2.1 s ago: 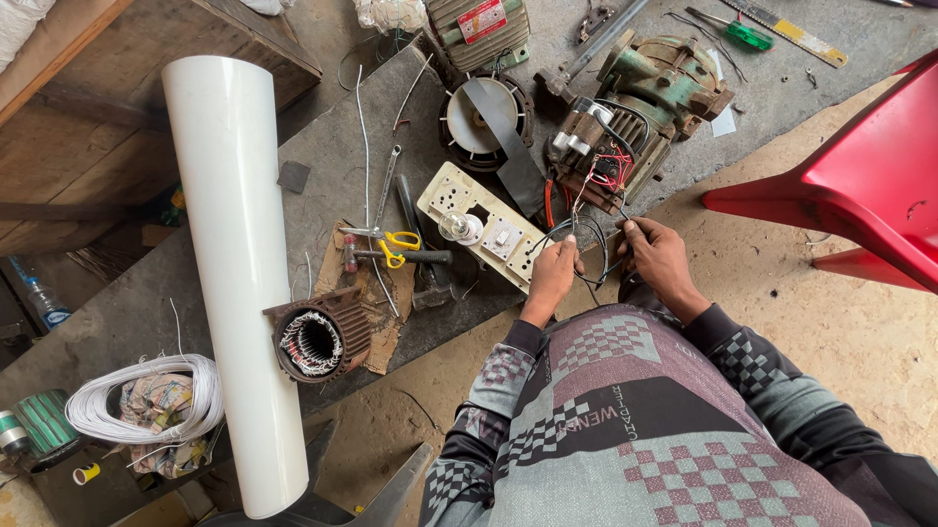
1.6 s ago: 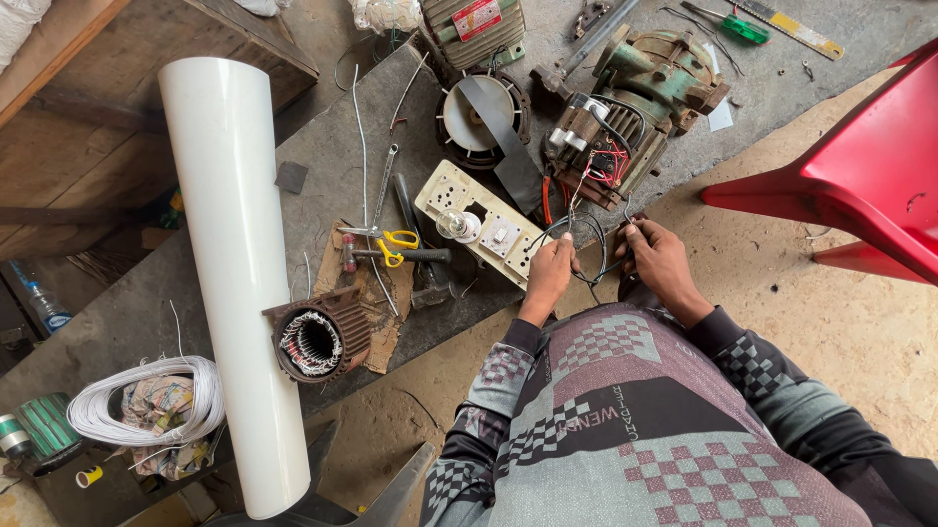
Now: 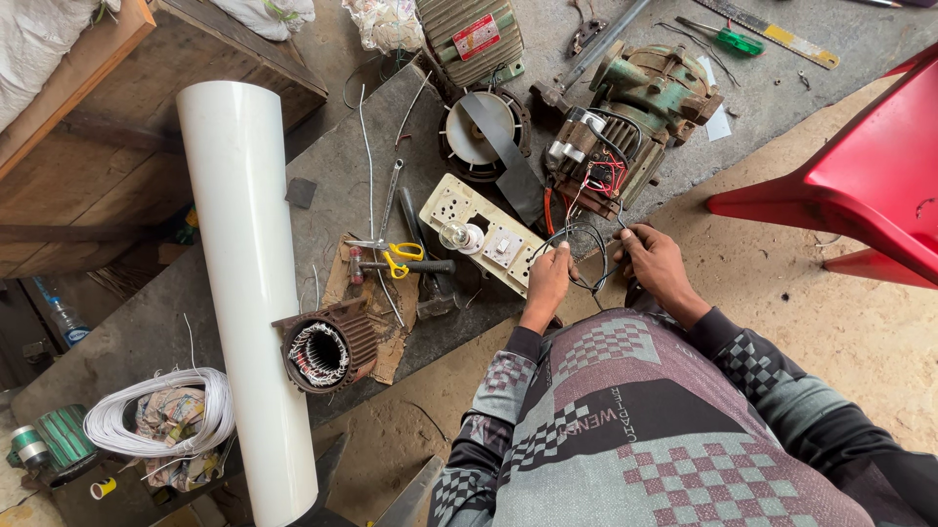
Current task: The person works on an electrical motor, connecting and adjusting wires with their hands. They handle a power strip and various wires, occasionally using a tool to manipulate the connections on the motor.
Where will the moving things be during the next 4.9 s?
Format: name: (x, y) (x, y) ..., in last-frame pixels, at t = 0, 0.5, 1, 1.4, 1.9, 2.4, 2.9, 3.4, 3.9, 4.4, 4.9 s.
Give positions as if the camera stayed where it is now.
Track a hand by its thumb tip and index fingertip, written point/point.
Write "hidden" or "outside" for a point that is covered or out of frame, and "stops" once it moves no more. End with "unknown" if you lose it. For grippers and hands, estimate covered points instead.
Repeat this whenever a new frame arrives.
short black and blue cable: (601, 272) (603, 270) (604, 274) (585, 318) (482, 360) (325, 237) (351, 192) stops
left hand: (566, 239)/(571, 269) (567, 236)/(572, 267) (567, 240)/(573, 270) (543, 277)/(555, 301) (344, 368)/(397, 382) (252, 276)/(278, 265) (473, 300)/(470, 311) (602, 314)/(579, 322) (632, 307)/(621, 303) (644, 306)/(632, 315) (653, 271)/(640, 287)
right hand: (625, 232)/(615, 238) (625, 226)/(614, 232) (626, 229)/(616, 238) (608, 270)/(601, 286) (505, 336)/(478, 316) (419, 309)/(403, 263) (641, 291)/(645, 286) (701, 249)/(703, 238) (768, 179)/(766, 173) (730, 182)/(732, 178) (666, 177)/(663, 162)

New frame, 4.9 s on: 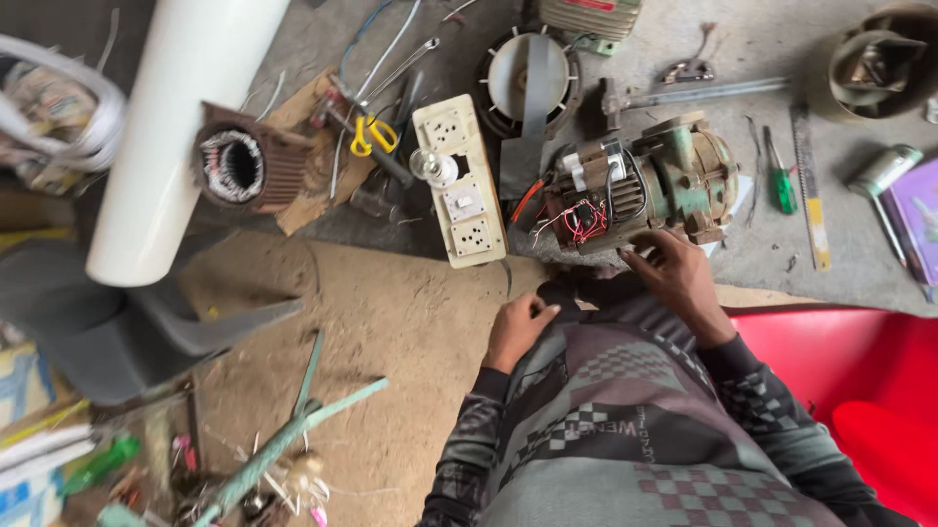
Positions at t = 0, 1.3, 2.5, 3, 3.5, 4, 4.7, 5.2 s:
left hand: (558, 309)/(540, 312) (582, 243)/(592, 250) stops
right hand: (625, 255)/(635, 240) (613, 260)/(623, 252) (603, 241)/(600, 240) (597, 248)/(589, 247) (600, 248)/(602, 245) (590, 262)/(593, 252) (596, 258)/(595, 252) (599, 238)/(594, 241)

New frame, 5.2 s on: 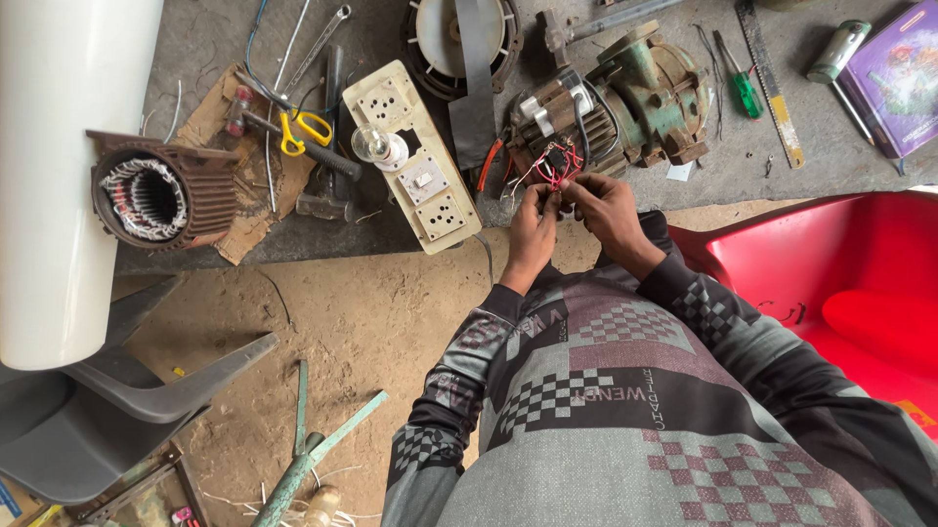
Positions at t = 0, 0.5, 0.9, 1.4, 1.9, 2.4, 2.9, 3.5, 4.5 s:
right hand: (568, 184)/(563, 190) (578, 175)/(577, 186) (577, 178)/(574, 187) (567, 202)/(561, 202) (575, 205)/(576, 198) (573, 201)/(579, 185) (552, 215)/(558, 198) (558, 198)/(563, 186) (577, 195)/(558, 181)

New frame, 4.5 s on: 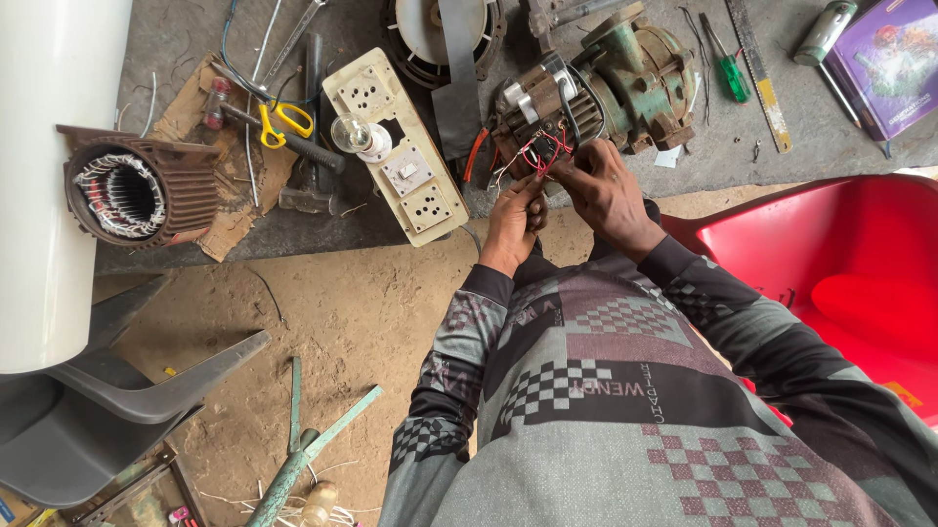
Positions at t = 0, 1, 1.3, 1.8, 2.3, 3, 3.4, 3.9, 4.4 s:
left hand: (537, 175)/(548, 176) (535, 195)/(538, 195) (546, 198)/(550, 196) (547, 176)/(552, 181) (550, 169)/(554, 178) (500, 181)/(510, 188) (515, 183)/(522, 188) (518, 206)/(535, 218) (537, 195)/(541, 205)
right hand: (568, 181)/(548, 167) (563, 189)/(547, 176) (560, 192)/(555, 179) (569, 198)/(563, 186) (576, 201)/(570, 190) (553, 201)/(547, 187) (542, 184)/(541, 183) (544, 181)/(542, 188) (554, 212)/(553, 209)

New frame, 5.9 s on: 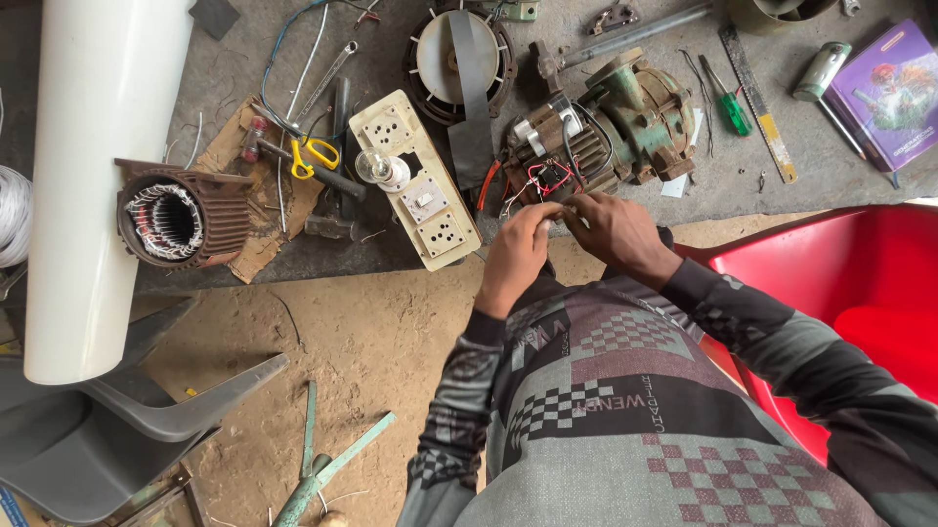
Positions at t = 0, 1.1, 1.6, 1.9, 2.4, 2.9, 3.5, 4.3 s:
left hand: (546, 223)/(553, 204) (534, 217)/(535, 202) (520, 211)/(524, 192) (515, 211)/(529, 198) (531, 202)/(530, 192) (536, 198)/(533, 183) (544, 197)/(533, 193) (546, 187)/(539, 181)
right hand: (571, 216)/(576, 208) (542, 218)/(547, 206) (555, 200)/(554, 185) (556, 200)/(558, 181) (560, 194)/(561, 177) (545, 180)/(547, 177) (559, 174)/(570, 175) (585, 192)/(596, 189)

